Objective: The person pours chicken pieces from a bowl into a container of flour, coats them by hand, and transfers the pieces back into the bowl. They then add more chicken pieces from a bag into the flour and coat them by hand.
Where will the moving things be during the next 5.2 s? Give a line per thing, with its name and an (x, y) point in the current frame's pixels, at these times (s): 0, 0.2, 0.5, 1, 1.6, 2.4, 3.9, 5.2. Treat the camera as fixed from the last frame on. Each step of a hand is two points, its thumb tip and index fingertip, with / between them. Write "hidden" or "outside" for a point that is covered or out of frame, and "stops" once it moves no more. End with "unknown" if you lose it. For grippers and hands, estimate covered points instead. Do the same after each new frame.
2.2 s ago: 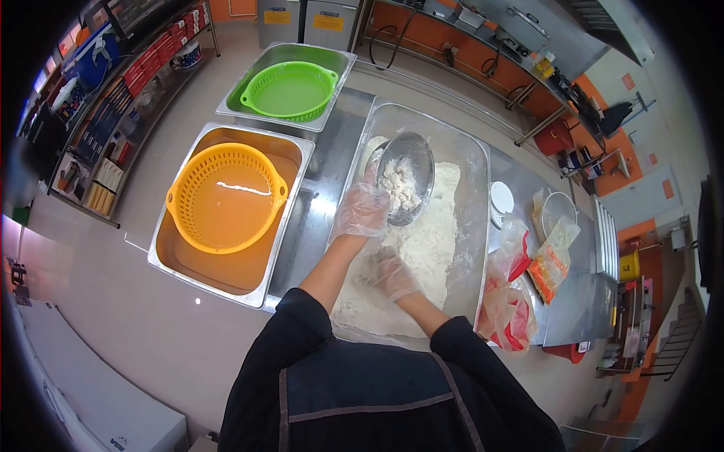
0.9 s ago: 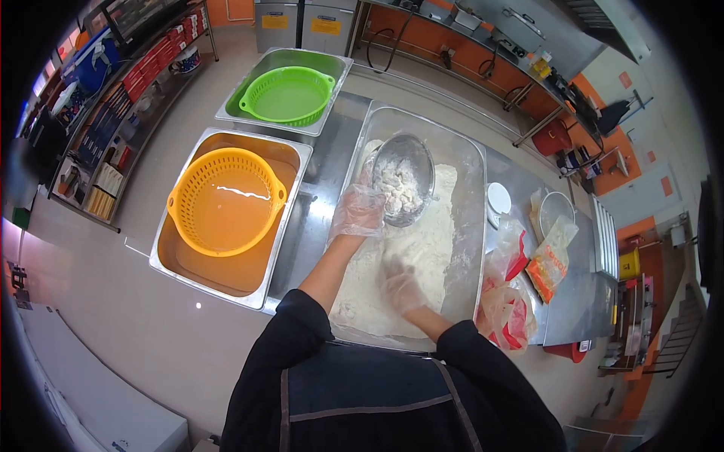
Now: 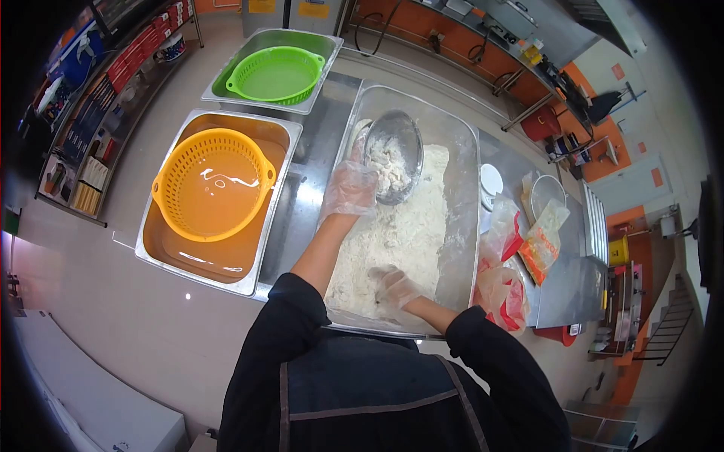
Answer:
round steel bowl: (394, 157) (392, 157) (393, 157) (393, 156) (391, 155) (391, 156) (390, 138) (391, 151)
floured chicken pieces: (388, 166) (387, 167) (388, 168) (387, 167) (386, 165) (386, 167) (388, 147) (390, 160)
left hand: (373, 173)/(360, 150) (370, 174)/(358, 148) (372, 174)/(358, 146) (372, 175)/(356, 143) (370, 172)/(356, 144) (372, 174)/(357, 145) (372, 169)/(352, 139) (373, 171)/(357, 153)
right hand: (377, 295)/(372, 270) (412, 258)/(417, 229) (419, 239)/(420, 224) (401, 219)/(401, 211) (415, 213)/(425, 211) (400, 246)/(405, 240) (407, 195)/(409, 195) (378, 242)/(378, 221)

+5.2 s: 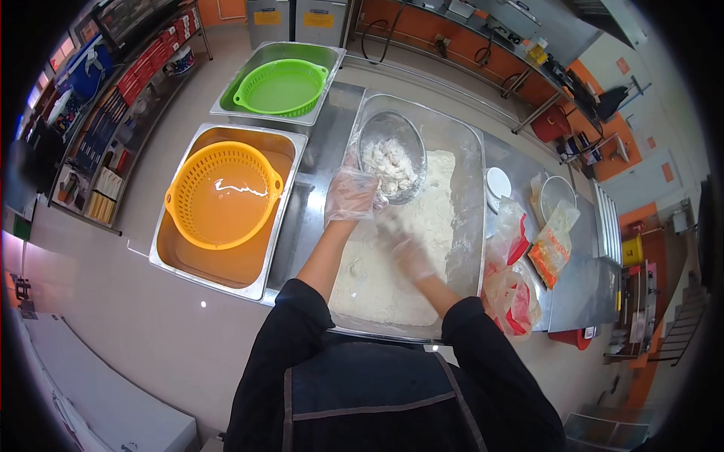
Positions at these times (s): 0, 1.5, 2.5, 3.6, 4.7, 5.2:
right hand: (385, 248)/(384, 228) (409, 250)/(411, 236) (404, 238)/(405, 228) (404, 249)/(404, 242) (409, 238)/(412, 233) (438, 186)/(436, 175)

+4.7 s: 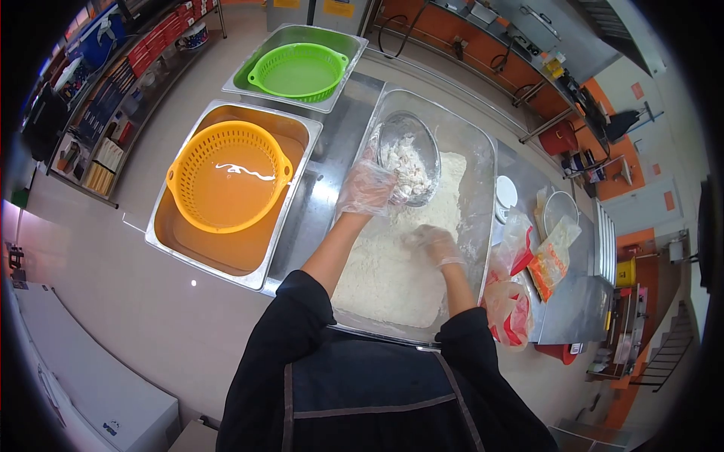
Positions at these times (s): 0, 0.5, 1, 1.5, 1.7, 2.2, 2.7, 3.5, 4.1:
right hand: (416, 238)/(418, 234) (454, 190)/(453, 178) (400, 258)/(399, 250) (369, 244)/(376, 228) (371, 267)/(372, 242) (394, 219)/(396, 216) (389, 225)/(393, 226) (422, 221)/(422, 221) (428, 238)/(429, 239)

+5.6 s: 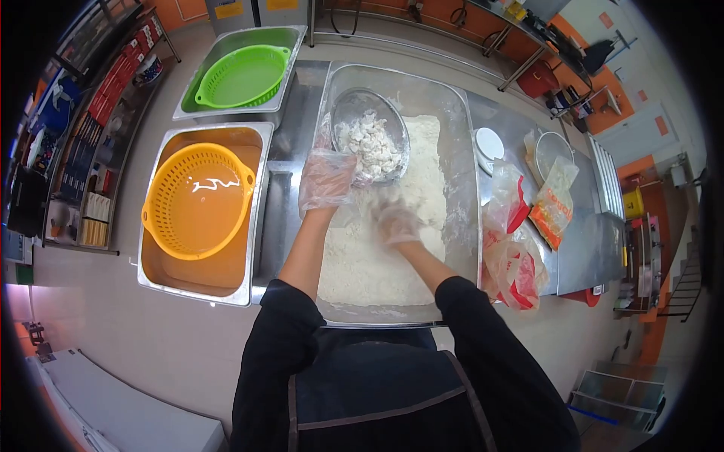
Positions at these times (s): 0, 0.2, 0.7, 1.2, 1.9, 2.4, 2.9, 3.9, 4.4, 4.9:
round steel bowl: (370, 137) (366, 131) (355, 113) (325, 156) (380, 209) (382, 225) (412, 232) (426, 269) (248, 361) (114, 353)
floured chicken pieces: (370, 147) (370, 140) (367, 128) (335, 167) (394, 223) (393, 228) (419, 229) (436, 267) (273, 350) (123, 345)
black long-handled ladle: hidden hidden hidden hidden hidden (519, 267) (519, 267) (488, 245) (603, 239) (289, 96)
clear empty chicken bag: hidden hidden hidden hidden (521, 257) (521, 257) (530, 253) (528, 221) stops
left hand: (352, 157)/(332, 139) (340, 157)/(322, 131) (309, 134)/(290, 107) (290, 207)/(265, 180) (334, 256)/(311, 216) (362, 279)/(346, 258) (408, 280)/(389, 279) (423, 321)/(384, 313) (261, 422)/(210, 395) (128, 400)/(107, 380)
right hand: (380, 224)/(384, 217) (387, 276)/(384, 267) (359, 181)/(363, 168) (431, 260)/(418, 232) (404, 253)/(409, 231) (607, 277)/(601, 250) (571, 273)/(564, 269) (467, 210)/(465, 202) (633, 255)/(629, 244) (376, 99)/(368, 92)

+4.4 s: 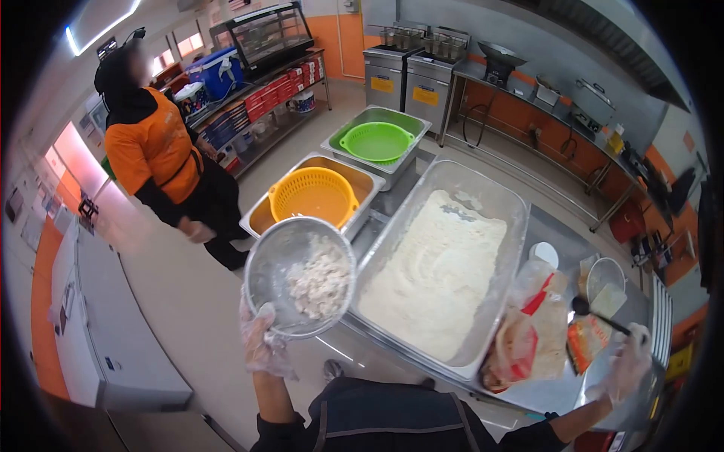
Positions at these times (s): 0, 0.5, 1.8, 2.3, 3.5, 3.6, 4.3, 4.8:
round steel bowl: (300, 277) (203, 232) (310, 109) (340, 118) (332, 117) stops
floured chicken pieces: (319, 281) (214, 234) (313, 115) (338, 127) (331, 124) stops
black long-handled ladle: (603, 319) (399, 158) (384, 135) (365, 116) (379, 122) (381, 135) (385, 141) (351, 118)
left hand: (272, 315)/(254, 285) (183, 260)/(176, 243) (296, 114)/(295, 102) (320, 122)/(322, 113) (313, 122)/(315, 112) stops
right hand: (633, 335)/(632, 328) (436, 168)/(435, 165) (411, 146)/(407, 146) (391, 124)/(393, 124) (394, 131)/(394, 130) (394, 139)/(391, 138) (407, 152)/(408, 154) (371, 123)/(374, 124)

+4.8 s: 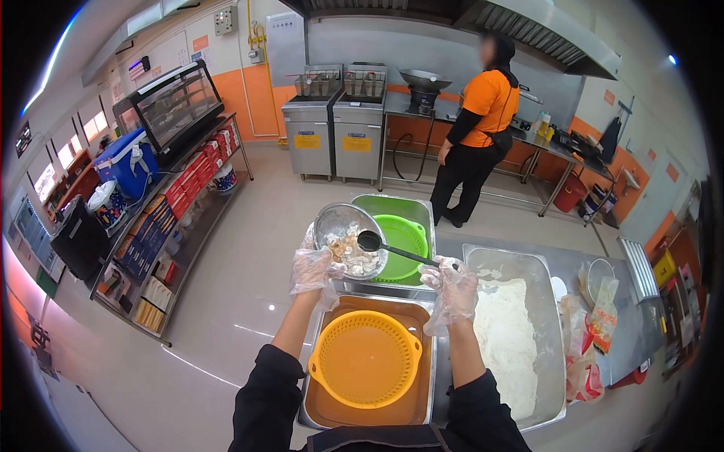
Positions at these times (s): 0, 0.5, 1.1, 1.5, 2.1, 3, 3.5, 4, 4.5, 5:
round steel bowl: (350, 241) (349, 241) (357, 242) (331, 246) (435, 310) (527, 362) (511, 360) (514, 349) stops
floured chicken pieces: (352, 252) (351, 249) (358, 250) (341, 255) (440, 325) (531, 369) (509, 372) (508, 363) (521, 351) (511, 371)
black long-handled ladle: (397, 251) (394, 255) (431, 250) (416, 262) (415, 266) (414, 272) stops
left hand: (330, 253)/(321, 240) (329, 248)/(320, 233) (335, 256)/(326, 231) (302, 264)/(292, 242) (393, 316)/(391, 282) (517, 389)/(503, 382) (499, 382)/(477, 362) (504, 369)/(497, 362) (505, 372)/(502, 367) (501, 370)/(499, 369)
right hand: (443, 263)/(441, 260) (426, 285)/(424, 276) (464, 264)/(461, 259) (434, 267)/(433, 266) (500, 325)/(489, 327) (554, 361)/(555, 353) (532, 351)/(530, 336) (520, 361)/(517, 347) (528, 356)/(530, 332) (517, 373)/(514, 360)

